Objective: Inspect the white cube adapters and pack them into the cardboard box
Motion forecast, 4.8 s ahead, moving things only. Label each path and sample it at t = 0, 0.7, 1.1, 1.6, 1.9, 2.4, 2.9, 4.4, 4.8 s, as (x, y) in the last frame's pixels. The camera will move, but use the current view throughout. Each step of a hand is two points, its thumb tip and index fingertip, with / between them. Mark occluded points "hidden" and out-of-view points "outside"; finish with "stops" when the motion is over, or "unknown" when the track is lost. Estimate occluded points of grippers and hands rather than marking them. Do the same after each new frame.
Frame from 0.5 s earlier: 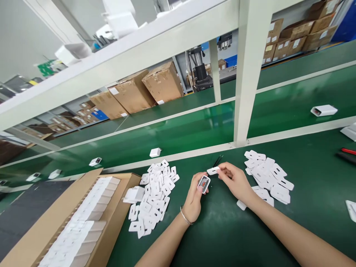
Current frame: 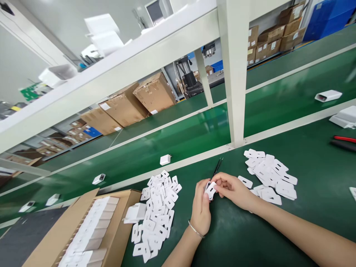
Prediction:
white cube adapter: (210, 191) (211, 197) (211, 197) (213, 196) (214, 196) (214, 199) (218, 201) (198, 180) (204, 181)
white slotted cover plate: (211, 188) (213, 200) (215, 201) (215, 200) (215, 199) (215, 200) (218, 204) (203, 182) (207, 185)
left hand: (205, 191)/(211, 181) (210, 200)/(212, 185) (212, 202)/(209, 187) (211, 204)/(215, 186) (211, 200)/(218, 185) (209, 201)/(216, 187) (219, 206)/(223, 192) (200, 185)/(193, 174) (195, 182)/(193, 175)
right hand: (212, 186)/(211, 185) (213, 189)/(206, 184) (212, 195)/(209, 193) (214, 191)/(212, 189) (213, 191)/(213, 189) (214, 192)/(216, 194) (214, 189)/(217, 195) (223, 171)/(228, 160) (215, 185)/(217, 172)

